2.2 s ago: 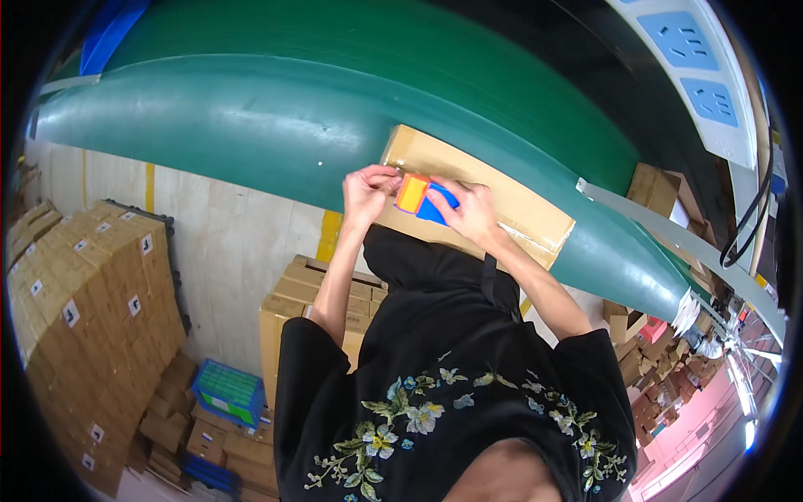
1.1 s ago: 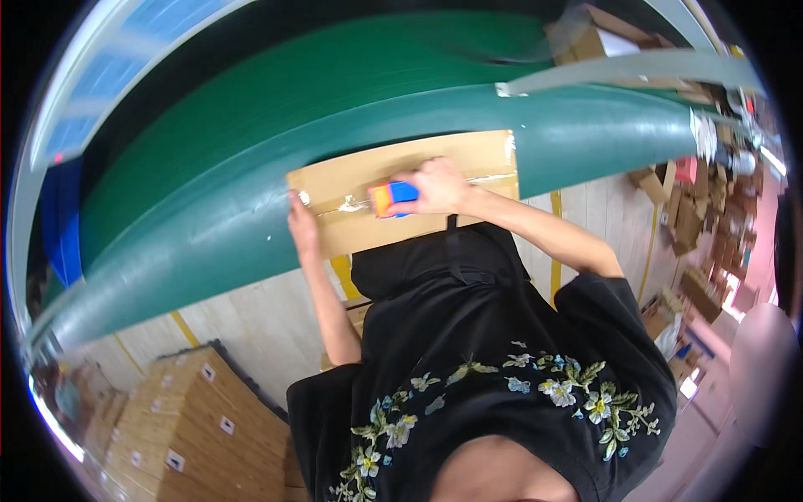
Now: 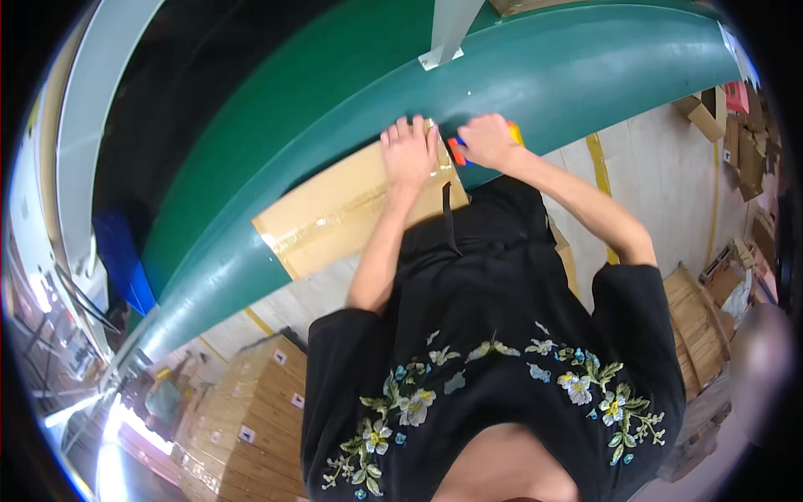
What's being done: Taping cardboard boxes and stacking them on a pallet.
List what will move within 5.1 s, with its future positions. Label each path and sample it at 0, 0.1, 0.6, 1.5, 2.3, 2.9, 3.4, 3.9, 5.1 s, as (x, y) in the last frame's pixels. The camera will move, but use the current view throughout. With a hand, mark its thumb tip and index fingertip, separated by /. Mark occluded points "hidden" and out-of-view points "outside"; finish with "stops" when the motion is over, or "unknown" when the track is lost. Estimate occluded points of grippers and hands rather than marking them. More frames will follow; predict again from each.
blue and orange tape dispenser: (477, 143) (472, 154) (478, 191) (451, 185) (463, 205) (495, 193) (510, 189) (491, 125) (358, 255)
long brown cardboard box: (358, 203) (356, 204) (358, 198) (366, 196) (381, 204) (377, 205) (356, 204) (359, 193) (362, 178)
left hand: (434, 130)/(419, 120) (429, 131)/(414, 120) (451, 162)/(455, 162) (414, 104)/(408, 92) (427, 126)/(413, 109) (451, 132)/(441, 121) (478, 164)/(479, 153) (289, 254)/(301, 252) (279, 189)/(280, 189)
right hand: (460, 150)/(474, 139) (469, 154)/(487, 145) (479, 198)/(491, 171) (456, 189)/(469, 184) (472, 203)/(480, 206) (482, 174)/(487, 169) (525, 183)/(512, 171) (498, 106)/(485, 101) (354, 256)/(366, 234)

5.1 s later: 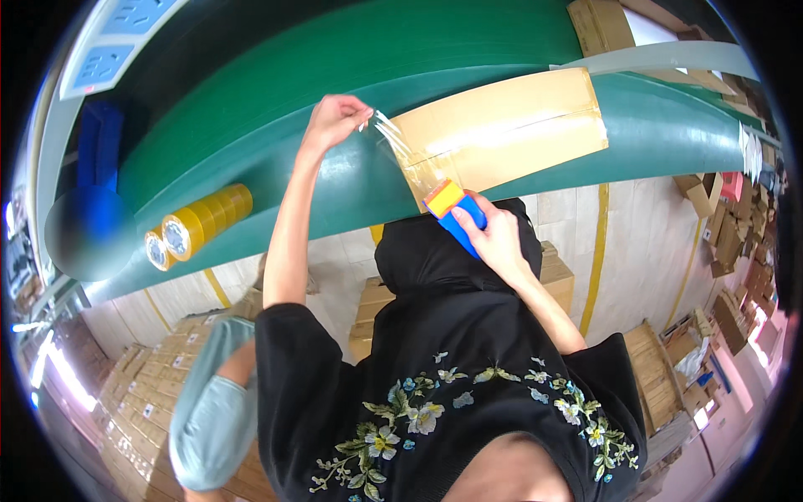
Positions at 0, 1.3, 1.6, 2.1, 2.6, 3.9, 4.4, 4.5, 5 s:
blue and orange tape dispenser: (457, 212) (428, 237) (437, 229) (592, 208) (584, 117) (589, 131) stops
long brown cardboard box: (499, 136) (495, 137) (519, 133) (499, 132) (479, 135) (450, 178) (458, 153) (475, 168) (548, 288)
left hand: (375, 114)/(372, 116) (391, 118)/(391, 104) (390, 118)/(395, 93) (369, 175)/(365, 165) (355, 165)/(364, 159) (338, 121)/(328, 119) (382, 115)/(367, 116) (425, 129)/(404, 122) (613, 246)/(604, 228)
right hand: (460, 210)/(469, 194) (433, 231)/(441, 225) (434, 201)/(434, 206) (610, 179)/(595, 175) (592, 95)/(576, 88) (588, 153)/(582, 152) (528, 171)/(545, 176) (540, 186)/(550, 190) (519, 329)/(504, 319)

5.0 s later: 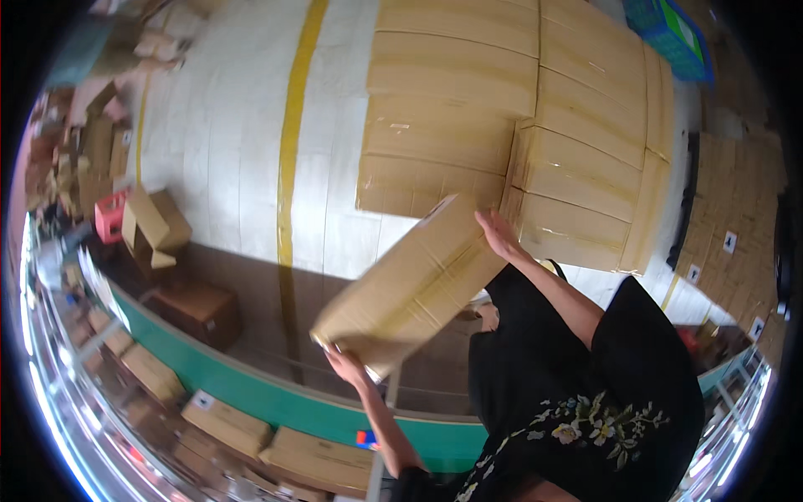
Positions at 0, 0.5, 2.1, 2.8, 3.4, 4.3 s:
long brown cardboard box: (414, 284) (432, 164) hidden hidden hidden hidden
long brown cardboard box: (320, 462) hidden (367, 490) (508, 477) (482, 459) (483, 449)
left hand: (326, 351)/(331, 344) (361, 123)/(343, 134) (394, 473)/(396, 471) (564, 418)/(566, 418) (549, 417)/(547, 420) (533, 418)/(549, 425)
right hand: (471, 216)/(481, 214) (487, 187)/(500, 180) (435, 348)/(433, 339) (434, 474)/(424, 467) (440, 441)/(429, 438) (431, 428)/(418, 434)

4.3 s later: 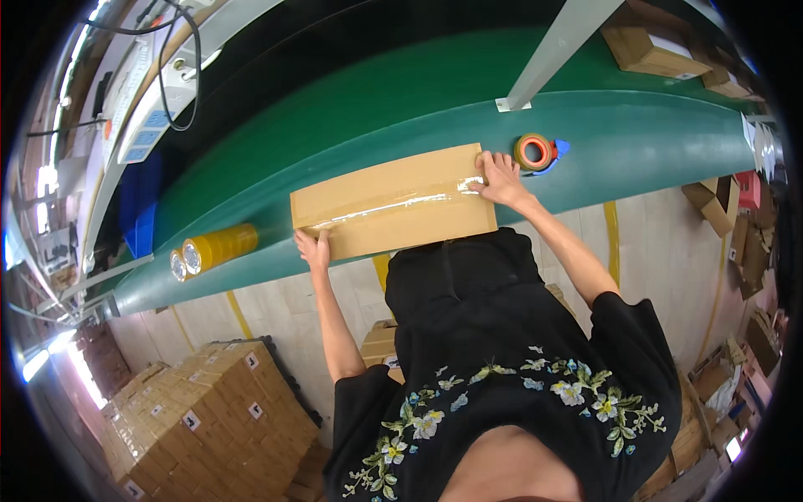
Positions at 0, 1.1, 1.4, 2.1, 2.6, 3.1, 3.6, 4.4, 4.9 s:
blue and orange tape dispenser: (538, 153) (389, 184) (356, 216) (356, 232) (349, 235) (379, 224) (386, 229) (498, 192) (502, 196)
long brown cardboard box: (394, 203) (388, 207) (373, 204) (364, 207) (364, 207) (376, 207) (399, 209) (404, 204) (408, 198)
left hand: (330, 231)/(294, 225) (322, 203)/(321, 199) (331, 198)/(326, 191) (307, 167)/(324, 161) (343, 226)/(348, 226) (341, 228)/(340, 228) (322, 222)/(331, 220) (448, 155)/(438, 163) (431, 190)/(419, 169)
right hand: (475, 188)/(484, 165) (406, 194)/(374, 145) (367, 221)/(338, 193) (365, 241)/(338, 207) (359, 251)/(327, 218) (385, 239)/(359, 206) (391, 248)/(364, 213) (512, 209)/(484, 172) (516, 210)/(496, 179)

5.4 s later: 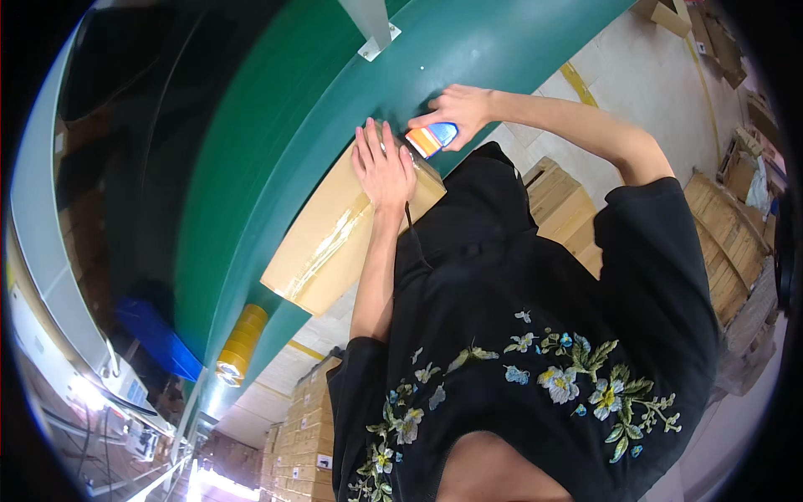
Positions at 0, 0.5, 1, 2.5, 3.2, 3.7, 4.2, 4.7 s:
blue and orange tape dispenser: (432, 138) (448, 152) (481, 136) (462, 205) (469, 162) (459, 229) (391, 285) (357, 234)
long brown cardboard box: (349, 228) (352, 220) (352, 219) (358, 220) (364, 225) (385, 179) (397, 187) (397, 187)
left hand: (405, 149)/(386, 123) (420, 180)/(407, 158) (421, 120)/(433, 130) (368, 123)/(362, 118) (399, 149)/(396, 129) (291, 246)/(302, 235) (381, 250)/(386, 250) (315, 162)/(313, 162)
right hand: (453, 145)/(415, 125) (434, 164)/(430, 148) (477, 162)/(484, 105) (460, 228)/(475, 192) (461, 177)/(453, 163) (454, 248)/(468, 205) (397, 301)/(399, 256) (353, 250)/(375, 208)

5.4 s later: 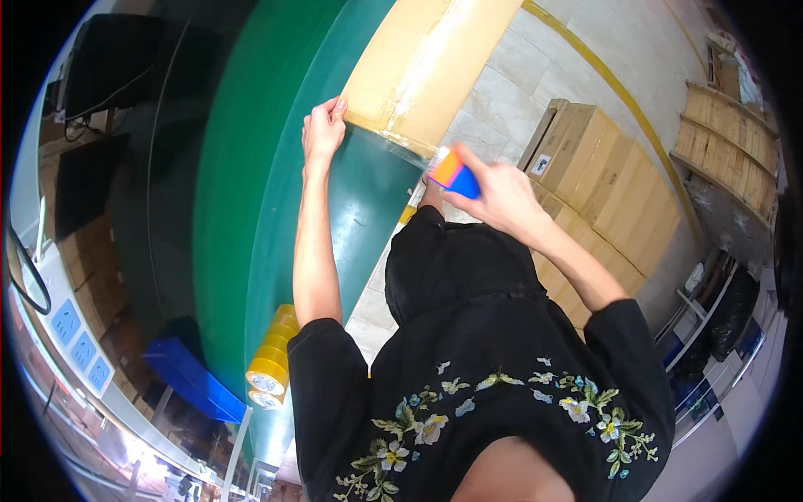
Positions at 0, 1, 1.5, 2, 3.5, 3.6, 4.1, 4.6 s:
blue and orange tape dispenser: (454, 174) (587, 89) outside outside hidden hidden hidden hidden
long brown cardboard box: (427, 60) (422, 43) (440, 56) outside (612, 177) (613, 177) (592, 157) (601, 168)
left hand: (347, 98)/(340, 99) (354, 114)/(333, 116) (384, 198)/(393, 188) (334, 150)/(351, 139) (610, 98)/(596, 85) (613, 98)/(600, 85) (602, 70)/(586, 65) (612, 92)/(597, 87)
right hand: (453, 193)/(461, 146) (585, 49)/(574, 57) outside outside (540, 204)/(528, 210) (545, 202)/(534, 210) (507, 220)/(506, 209) (512, 224)/(516, 218)

